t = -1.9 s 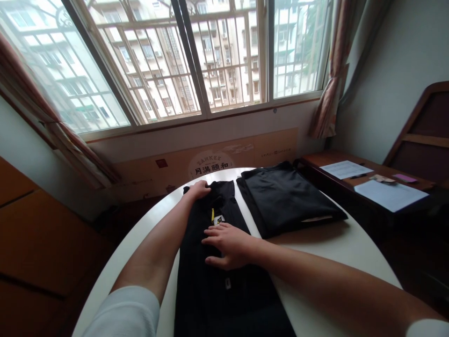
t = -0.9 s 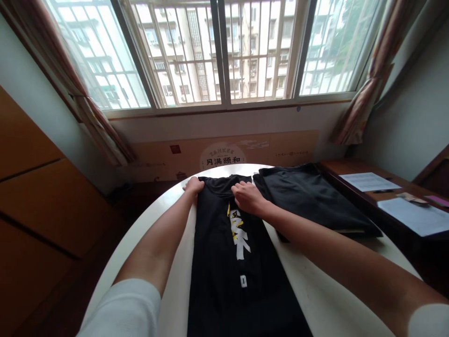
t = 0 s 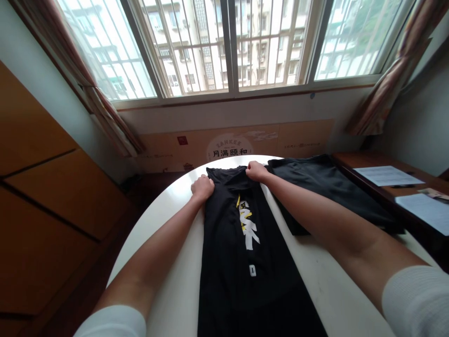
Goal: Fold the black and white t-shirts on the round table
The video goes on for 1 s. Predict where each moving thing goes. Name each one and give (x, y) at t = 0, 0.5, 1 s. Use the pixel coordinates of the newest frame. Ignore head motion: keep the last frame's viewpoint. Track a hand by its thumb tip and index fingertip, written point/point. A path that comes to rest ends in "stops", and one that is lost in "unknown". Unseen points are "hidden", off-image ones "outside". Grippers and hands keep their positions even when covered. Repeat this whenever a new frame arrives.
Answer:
black t-shirt with white and yellow print: (242, 248) (242, 243) (244, 260)
left hand: (210, 179)/(205, 180) (209, 180)/(204, 179) (254, 198)/(249, 206)
right hand: (247, 173)/(247, 173) (243, 170)/(245, 171) (254, 230)/(263, 237)

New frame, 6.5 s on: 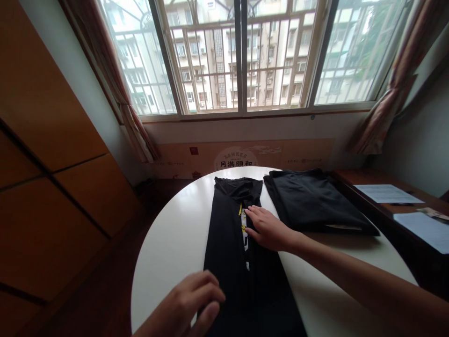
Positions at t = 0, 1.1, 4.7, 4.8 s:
black t-shirt with white and yellow print: (242, 253) (241, 246) (235, 242) (235, 243)
left hand: (220, 281)/(227, 287) (220, 183)/(218, 182) (266, 195)/(268, 189) (265, 191)/(267, 185)
right hand: (246, 232)/(242, 215) (245, 184)/(248, 184) unknown

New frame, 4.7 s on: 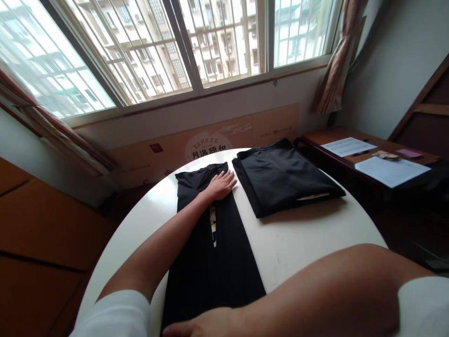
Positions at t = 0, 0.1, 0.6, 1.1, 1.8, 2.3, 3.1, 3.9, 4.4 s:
black t-shirt with white and yellow print: (212, 245) (212, 245) (217, 248) (212, 254) (205, 232) (205, 232) (213, 279) (214, 241) (219, 234)
left hand: (235, 185)/(238, 176) (234, 180)/(236, 172) (228, 170)/(225, 164) (197, 184)/(202, 191) (193, 223)/(194, 226) (191, 240)/(192, 237) (186, 250)/(183, 244) (173, 205)/(172, 203) (185, 209)/(185, 206)

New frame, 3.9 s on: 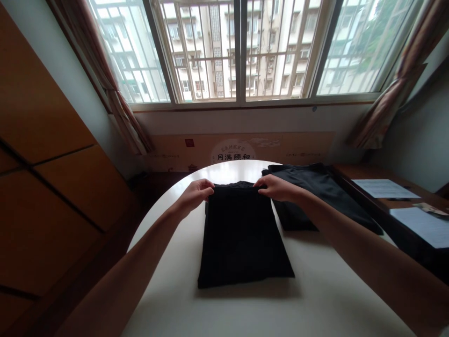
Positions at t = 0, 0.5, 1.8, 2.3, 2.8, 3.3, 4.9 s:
black t-shirt with white and yellow print: (242, 234) (242, 231) (247, 254) (246, 245) (244, 235) (243, 234) (240, 232)
left hand: (217, 191)/(214, 189) (218, 199)/(218, 196) (210, 216)/(214, 215) (213, 195)/(211, 196) (212, 193)/(211, 190) (211, 194)/(207, 187) (218, 199)/(214, 190)
right hand: (259, 192)/(252, 190) (258, 198)/(259, 196) (260, 210)/(257, 206) (256, 194)/(254, 191) (251, 188)/(251, 185) (254, 188)/(254, 184) (214, 326)/(192, 273)

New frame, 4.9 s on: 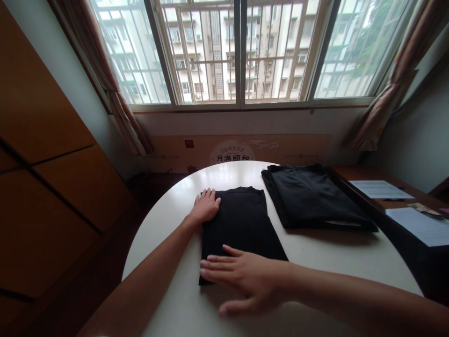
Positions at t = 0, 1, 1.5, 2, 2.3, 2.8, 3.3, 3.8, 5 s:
black t-shirt with white and yellow print: (241, 229) (239, 234) (239, 233) (282, 214) (325, 189) (312, 190) (309, 191) (306, 195) (314, 194)
left hand: (219, 198)/(215, 190) (215, 194)/(209, 200) (221, 191)/(220, 194) (240, 189)/(237, 185) (278, 166)/(275, 163) (292, 187)/(283, 179) (293, 209)/(286, 196) (291, 222)/(296, 204) (252, 234)/(258, 235)
right hand: (218, 315)/(196, 267) (248, 188)/(255, 191) (247, 192)/(250, 194) (282, 179)/(285, 173) (339, 159)/(341, 155) (322, 178)/(325, 177) (312, 171)/(320, 160) (281, 174)/(278, 169) (257, 216)/(253, 217)

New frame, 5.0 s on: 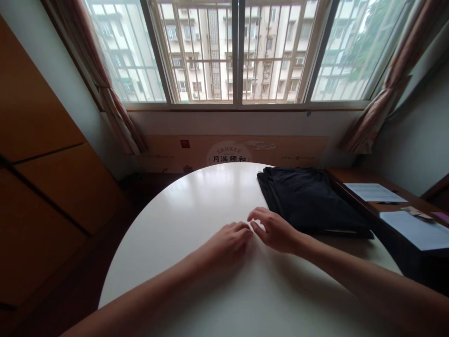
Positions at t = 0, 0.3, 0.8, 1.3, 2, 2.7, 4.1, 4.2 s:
left hand: (245, 242)/(252, 243) (239, 251)/(242, 250) (252, 289)/(245, 237) (253, 300)/(248, 238) (253, 301)/(248, 237) (255, 295)/(250, 236) unknown
right hand: (251, 223)/(247, 223) (248, 262)/(238, 240) (250, 294)/(239, 239) (253, 302)/(240, 241) (253, 303)/(240, 240) stops

